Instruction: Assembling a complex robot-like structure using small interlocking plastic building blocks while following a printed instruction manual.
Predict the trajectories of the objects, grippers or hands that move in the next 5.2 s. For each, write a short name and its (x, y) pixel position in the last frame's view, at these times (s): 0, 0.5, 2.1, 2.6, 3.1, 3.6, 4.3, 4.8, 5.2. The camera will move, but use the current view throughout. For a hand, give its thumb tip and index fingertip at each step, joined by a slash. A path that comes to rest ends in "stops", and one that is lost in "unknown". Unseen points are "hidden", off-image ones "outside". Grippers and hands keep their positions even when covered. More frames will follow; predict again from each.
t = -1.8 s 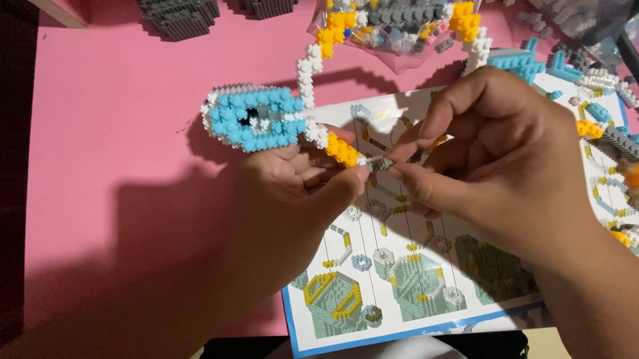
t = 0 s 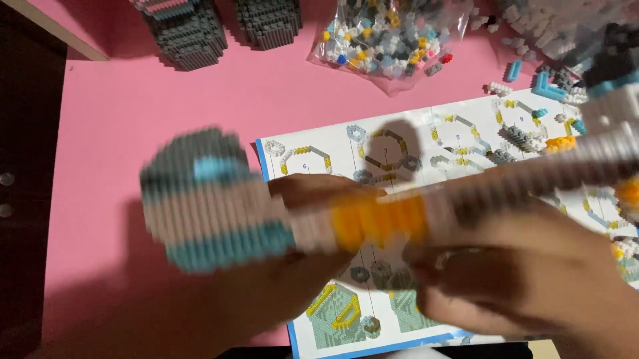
ring-shaped block assembly with two blue-topped arms: (429, 199) (355, 94) (341, 103) (350, 101) (420, 201) (374, 179) (369, 178) stops
small black hammer: hidden (607, 75) (611, 80) outside outside (605, 24) (373, 159) (384, 150) (397, 142)
left hand: (357, 220)/(360, 224) (349, 197)/(310, 228) (291, 135)/(316, 159) (316, 148)/(329, 175) (312, 238)/(334, 191) (307, 178)/(328, 167) (289, 173)/(299, 179) (290, 166)/(277, 189) (299, 172)/(299, 182)
right hand: (420, 289)/(433, 301) (381, 268)/(373, 252) (614, 113)/outside outside unknown

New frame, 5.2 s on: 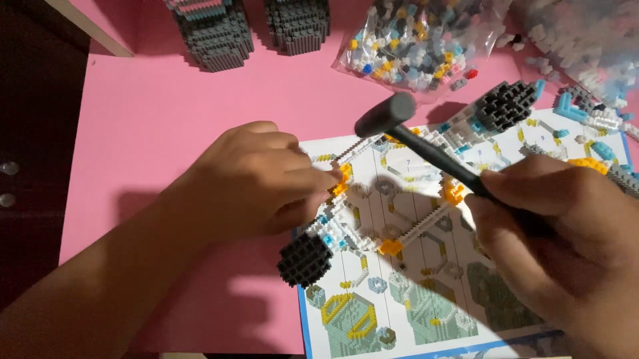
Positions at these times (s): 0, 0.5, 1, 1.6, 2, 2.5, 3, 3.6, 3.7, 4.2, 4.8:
ring-shaped block assembly with two blue-topped arms: (394, 189) (398, 188) (424, 198) (415, 170) (503, 52) (481, 91) (490, 85) (410, 110) (405, 90) (327, 46) (440, 147)
small black hammer: (439, 158) (403, 177) outside outside outside outside outside outside outside (446, 161) (447, 155)
left hand: (325, 180)/(325, 189) (326, 177)/(305, 197) (261, 190)/(315, 172) (302, 275)/(302, 201) (253, 243)/(329, 137) (283, 169)/(398, 167) (222, 174)/(428, 169) (380, 189)/(410, 181) (377, 180)/(408, 173) (295, 146)/(345, 115) (399, 265)/(399, 178)
right hand: (464, 212)/(461, 189) (453, 218)/(455, 201) outside outside outside/(607, 63) (595, 91)/(583, 98) (624, 105)/(580, 117) (497, 178)/(544, 171) (525, 174)/(526, 182) (467, 164)/(463, 148) (406, 289)/(374, 250)

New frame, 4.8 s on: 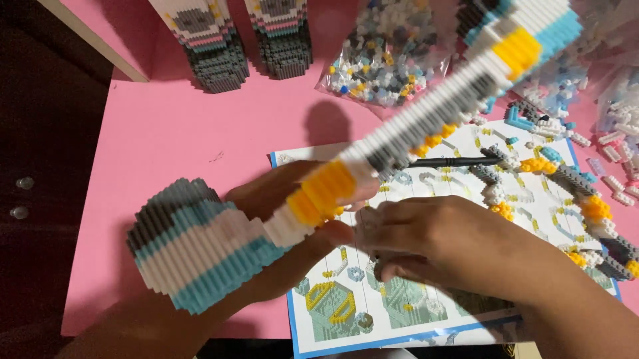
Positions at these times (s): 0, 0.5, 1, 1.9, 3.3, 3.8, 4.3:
ring-shaped block assembly with two blue-topped arms: (389, 150) (388, 132) (386, 158) (389, 158) (404, 162) stops
tiny dark gray block: (375, 256) (376, 236) (377, 213) (379, 215) (388, 217) stops
left hand: (349, 234)/(355, 173) (341, 213)/(372, 175) (356, 200)/(382, 177) (363, 219)/(378, 193) (377, 229)/(386, 203) stops
right hand: (378, 278)/(349, 243) (407, 275)/(388, 261) (385, 208)/(383, 203) (394, 217)/(370, 198) (399, 223)/(399, 217) (395, 224)/(399, 225) (391, 230)/(390, 218)

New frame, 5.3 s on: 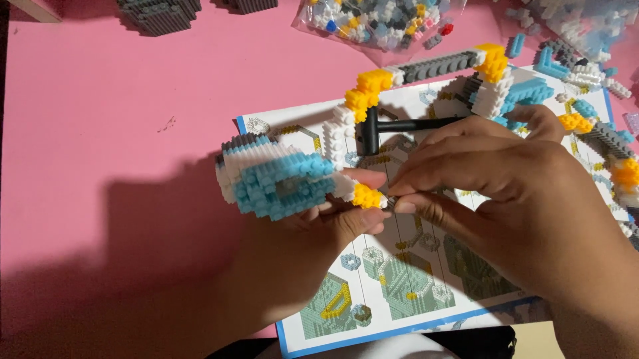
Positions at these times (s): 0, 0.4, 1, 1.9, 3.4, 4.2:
ring-shaped block assembly with two blue-topped arms: (414, 132) (416, 131) (417, 131) (410, 124) (400, 116) (409, 121)
tiny dark gray block: (390, 199) (390, 199) (389, 198) (390, 194) (393, 186) (395, 189)
left hand: (382, 214)/(389, 184) (377, 215)/(388, 185) (378, 213)/(386, 179) (378, 201)/(384, 175) (367, 195)/(374, 174) (369, 199)/(377, 178)
right hand: (405, 203)/(403, 204) (403, 204)/(399, 202) (397, 210)/(397, 203) (405, 199)/(398, 194) (403, 195)/(404, 182) (406, 198)/(396, 175)

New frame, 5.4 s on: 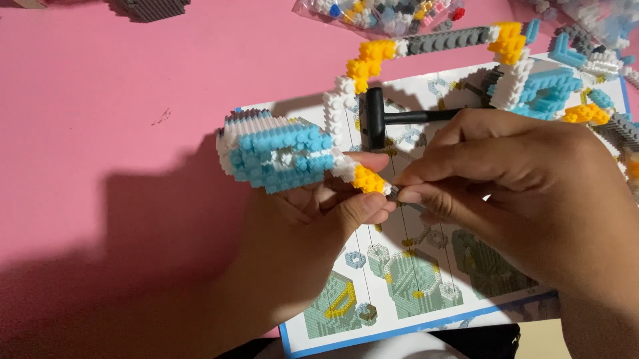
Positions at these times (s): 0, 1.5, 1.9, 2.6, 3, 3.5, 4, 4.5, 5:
ring-shaped block assembly with two blue-topped arms: (424, 115) (426, 118) (426, 117) (392, 81) (384, 34) (410, 26) (424, 24) (411, 30) (388, 23)
left hand: (379, 199)/(385, 163) (376, 199)/(383, 163) (378, 198)/(384, 163) (358, 171)/(357, 164) (334, 142)/(341, 115) (325, 128)/(347, 102) (293, 108)/(352, 95) (303, 121)/(348, 100) (295, 121)/(305, 90)
right hand: (408, 196)/(403, 181) (399, 191)/(389, 194) (399, 189)/(387, 188) outside (638, 8)/outside outside outside outside outside/(551, 10)

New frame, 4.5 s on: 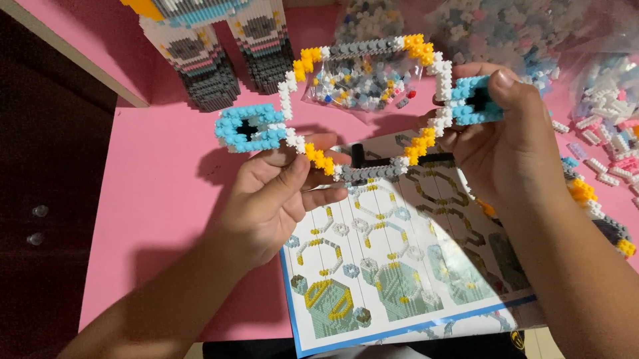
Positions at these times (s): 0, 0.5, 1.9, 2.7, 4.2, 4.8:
ring-shaped block assembly with two blue-topped arms: (364, 110) (352, 107) (374, 119) (401, 117) (484, 23) (387, 66)
block robot body with legs: (225, 45) (225, 45) (225, 45) (225, 45) (265, 126) (278, 133)
left hand: (303, 163)/(331, 150) (299, 164)/(305, 146) (241, 125)/(274, 121) (147, 58)/(77, 14) (262, 153)/(213, 107) (259, 168)/(210, 101)
right hand: (494, 78)/(457, 76) (492, 82)/(457, 92) (505, 102)/(470, 94) (578, 101)/(529, 77) (638, 48)/(546, 34) (590, 42)/(496, 36)

